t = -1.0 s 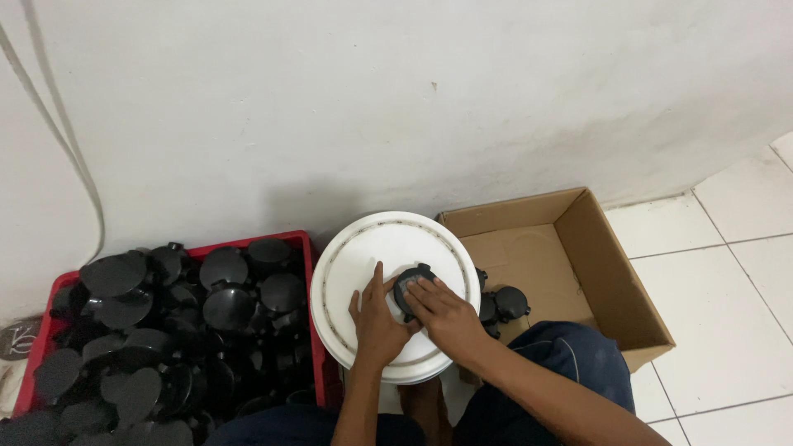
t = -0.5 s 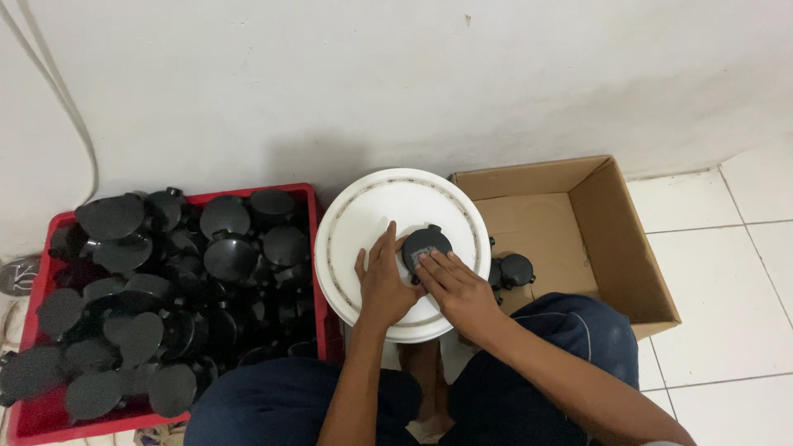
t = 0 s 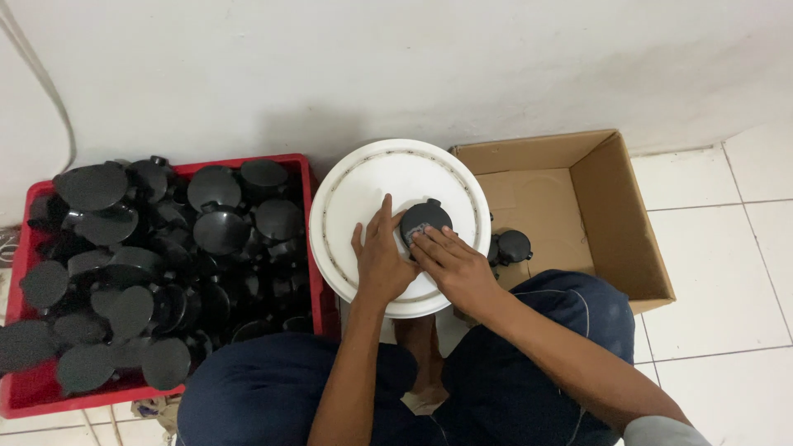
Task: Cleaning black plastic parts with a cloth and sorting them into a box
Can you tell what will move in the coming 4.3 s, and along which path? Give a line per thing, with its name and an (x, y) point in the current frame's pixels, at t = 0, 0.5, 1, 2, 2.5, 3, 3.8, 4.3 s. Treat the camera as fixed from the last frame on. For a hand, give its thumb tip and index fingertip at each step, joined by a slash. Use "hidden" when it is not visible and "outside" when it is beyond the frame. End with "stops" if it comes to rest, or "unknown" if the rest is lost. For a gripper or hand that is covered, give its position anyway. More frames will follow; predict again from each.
small grey cloth: (418, 233) (414, 235) (415, 232) (418, 210) (430, 204) (429, 211) (439, 237) (439, 233)
right hand: (421, 256)/(409, 246) (419, 257)/(408, 247) (418, 257)/(408, 246) (420, 236)/(409, 226) (439, 228)/(424, 213) (433, 235)/(423, 221) (441, 262)/(427, 249) (443, 259)/(428, 245)

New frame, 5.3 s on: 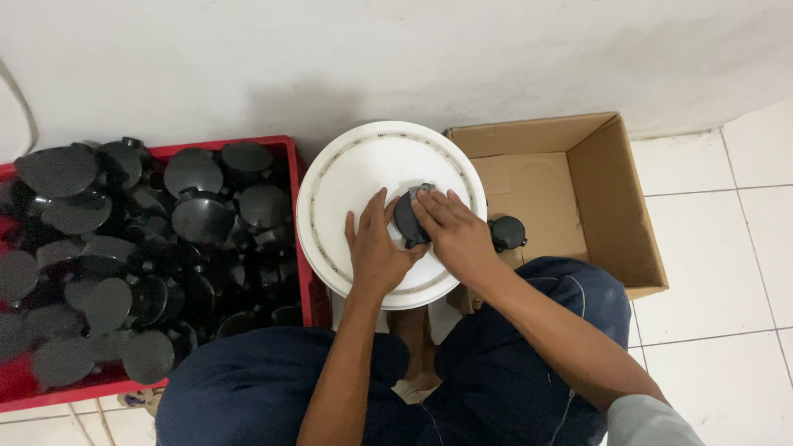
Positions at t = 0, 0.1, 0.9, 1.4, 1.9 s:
small grey cloth: (420, 191) (422, 211) (410, 217) (412, 225) (421, 222)
right hand: (428, 221)/(412, 204) (429, 238)/(411, 225) (414, 241)/(401, 230) (421, 250)/(406, 239) (431, 246)/(414, 237)

